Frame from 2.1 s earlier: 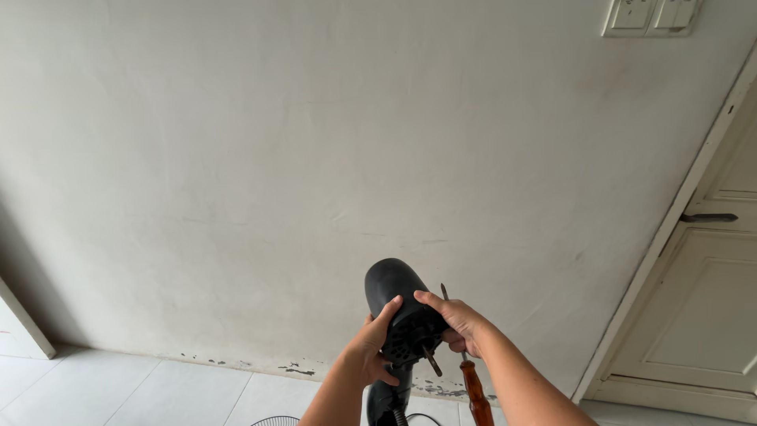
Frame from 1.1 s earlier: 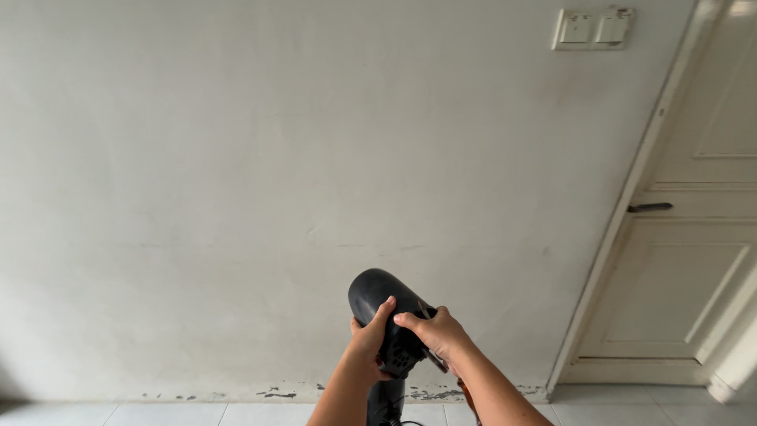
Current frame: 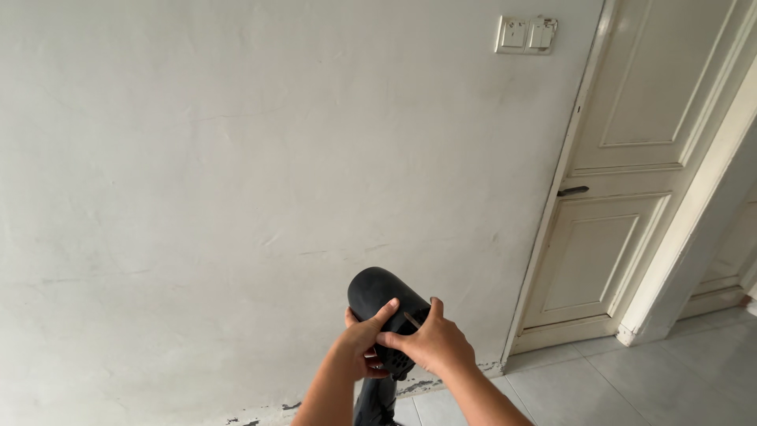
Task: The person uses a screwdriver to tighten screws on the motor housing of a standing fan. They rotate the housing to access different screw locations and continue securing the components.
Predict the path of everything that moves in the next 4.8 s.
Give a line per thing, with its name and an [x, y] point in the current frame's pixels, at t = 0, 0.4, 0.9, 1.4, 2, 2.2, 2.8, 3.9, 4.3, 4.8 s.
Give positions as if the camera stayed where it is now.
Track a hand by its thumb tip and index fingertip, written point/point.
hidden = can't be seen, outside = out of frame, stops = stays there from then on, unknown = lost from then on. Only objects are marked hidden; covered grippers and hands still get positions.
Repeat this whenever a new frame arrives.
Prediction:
orange-handled screwdriver: [416, 324] [414, 320] [424, 316] [458, 327] [504, 341] [494, 341] [466, 342] [467, 346] stops
left hand: [396, 301]/[347, 309] [396, 300]/[345, 302] [398, 299]/[351, 307] [396, 305]/[347, 304] [385, 295]/[327, 314] [385, 294]/[322, 329] [392, 291]/[322, 314] [392, 300]/[328, 312] stops
right hand: [378, 339]/[438, 304] [393, 348]/[435, 309] [392, 337]/[437, 296] [412, 342]/[420, 314] [389, 340]/[420, 294] [392, 335]/[414, 294] [415, 330]/[421, 280] [424, 330]/[423, 283] [425, 330]/[423, 281] [414, 332]/[425, 282]

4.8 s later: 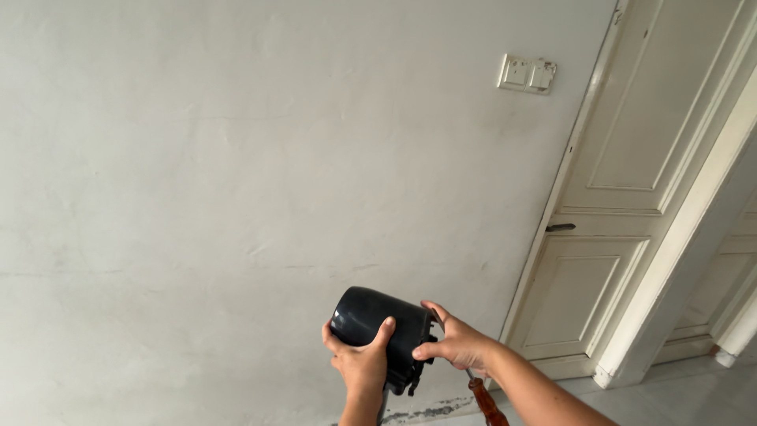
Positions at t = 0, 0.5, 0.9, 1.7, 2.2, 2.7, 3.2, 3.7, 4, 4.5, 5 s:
black fan motor housing: [382, 331] [383, 333] [386, 337] [393, 333] [394, 334] [398, 340] [399, 337] [398, 336] [392, 337] [387, 333] [389, 330]
orange-handled screwdriver: [472, 377] [478, 376] [470, 374] [453, 335] [463, 344] [473, 353] [484, 362] [444, 334] [481, 347] [477, 343] hidden
left hand: [392, 323]/[323, 326] [379, 321]/[327, 320] [393, 322]/[327, 314] [396, 326]/[341, 298] [397, 329]/[340, 300] [386, 314]/[340, 309] [382, 312]/[345, 315] [403, 313]/[345, 308] [400, 310]/[341, 309] [397, 309]/[334, 309] [394, 306]/[334, 305]
right hand: [417, 355]/[426, 303] [423, 334]/[421, 324] [417, 345]/[428, 340] [424, 347]/[423, 331] [420, 357]/[432, 336] [419, 358]/[432, 342] [423, 335]/[424, 334] [420, 338]/[417, 329] [414, 337]/[418, 331] [414, 331]/[415, 328] [422, 336]/[420, 339]

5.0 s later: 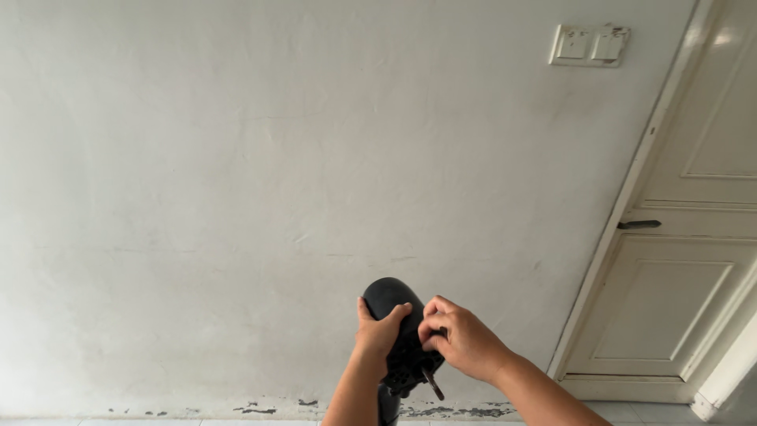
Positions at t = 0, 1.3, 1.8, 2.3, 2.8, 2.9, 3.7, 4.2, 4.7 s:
black fan motor housing: [400, 330] [385, 322] [391, 317] [384, 322] [389, 327] [392, 326] [389, 334] [397, 330] [396, 331]
orange-handled screwdriver: hidden [472, 408] [477, 403] [477, 389] [478, 386] [486, 389] [482, 370] [496, 374] hidden
left hand: [408, 307]/[357, 299] [398, 309]/[333, 328] [405, 308]/[338, 319] [397, 306]/[330, 329] [357, 323]/[348, 333] [356, 328]/[352, 331] [412, 403]/[357, 299] [418, 387]/[376, 303] [421, 389]/[379, 306]
right hand: [428, 341]/[426, 344] [402, 356]/[440, 308] [414, 355]/[446, 308] [398, 348]/[432, 301] [414, 329]/[431, 335] [414, 331]/[436, 341] [426, 315]/[410, 308] [433, 313]/[431, 305] [407, 340]/[418, 306]

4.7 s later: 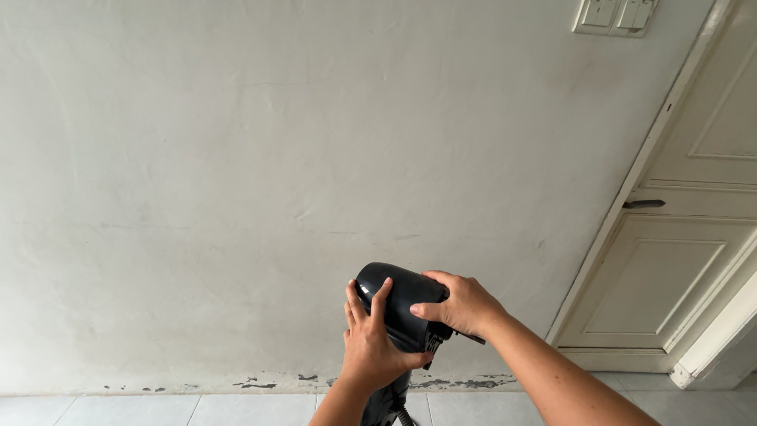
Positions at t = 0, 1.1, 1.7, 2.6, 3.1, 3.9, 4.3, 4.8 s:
black fan motor housing: [402, 306] [397, 303] [400, 302] [413, 302] [418, 300] [403, 286] [401, 290] [406, 293]
orange-handled screwdriver: hidden [520, 343] hidden hidden hidden [484, 371] [502, 344] hidden
left hand: [429, 364]/[384, 281] [419, 359]/[380, 273] [408, 379]/[366, 277] [387, 333]/[381, 301] [395, 325]/[381, 318] [440, 317]/[360, 272] [432, 318]/[360, 272] [438, 326]/[376, 284]
right hand: [415, 315]/[423, 281] [412, 355]/[425, 274] [413, 337]/[423, 274] [439, 315]/[457, 316] [443, 316]/[461, 317] [441, 325]/[427, 324] [429, 276]/[433, 271] [389, 276]/[403, 247]

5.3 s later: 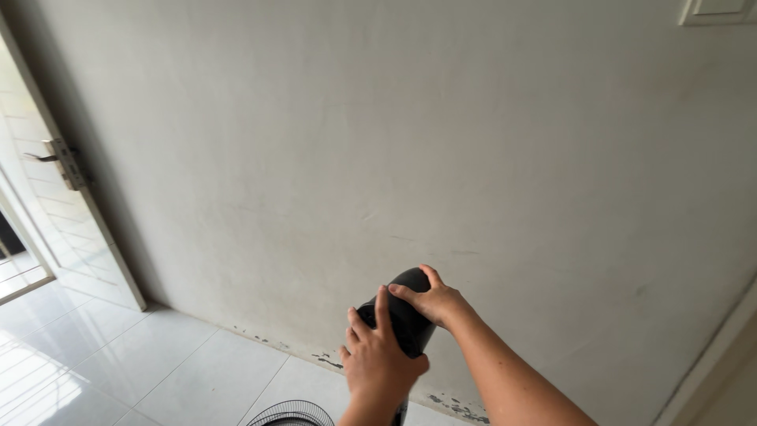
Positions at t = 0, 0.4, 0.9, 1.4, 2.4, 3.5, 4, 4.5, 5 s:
black fan motor housing: [400, 310] [397, 313] [400, 316] [395, 321] [390, 324] [381, 315] [381, 314] [378, 308] [376, 307]
orange-handled screwdriver: hidden hidden [467, 349] [467, 341] hidden [437, 393] [436, 395] [436, 385] [435, 376]
left hand: [420, 366]/[377, 290] [414, 364]/[376, 292] [365, 342]/[368, 324] [393, 375]/[371, 306] [381, 365]/[386, 292] [356, 350]/[380, 278] [356, 346]/[384, 280] [355, 342]/[380, 275] [358, 343]/[385, 269]
right hand: [390, 288]/[421, 265] [391, 288]/[423, 266] [395, 291]/[412, 266] [395, 304]/[402, 280] [400, 376]/[428, 289] [393, 362]/[424, 293] [390, 353]/[428, 295] [413, 335]/[439, 312] [488, 300]/[465, 327]

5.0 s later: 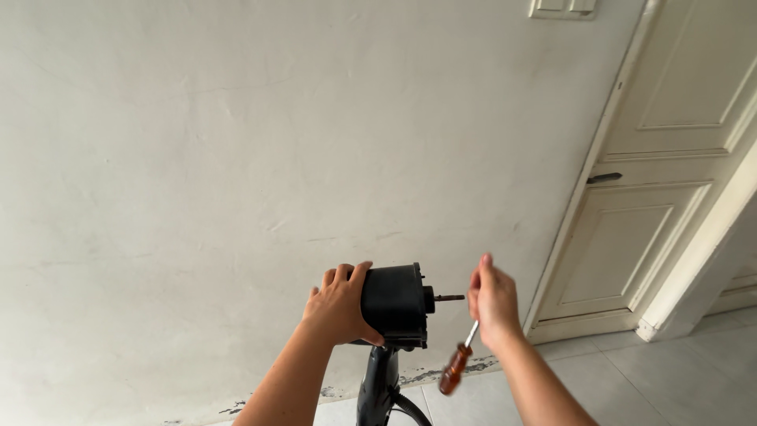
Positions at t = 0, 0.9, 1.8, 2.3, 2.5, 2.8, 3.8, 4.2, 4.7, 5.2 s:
orange-handled screwdriver: [468, 341] [508, 315] [494, 321] [454, 327] [450, 328] [438, 327] [414, 353] stops
left hand: [380, 352]/[369, 264] [404, 273]/[382, 248] [406, 274]/[371, 278] [405, 273]/[379, 276] [403, 273]/[377, 277] [391, 274]/[368, 279] [388, 256]/[362, 266] [381, 253]/[357, 262] [422, 325]/[368, 268] [417, 342]/[384, 267]
right hand: [489, 254]/[476, 285] [521, 300]/[500, 305] [501, 306]/[487, 316] [428, 323]/[438, 335] [424, 335]/[433, 336] [420, 330]/[427, 336] [437, 320]/[399, 337] [426, 321]/[398, 331] stops

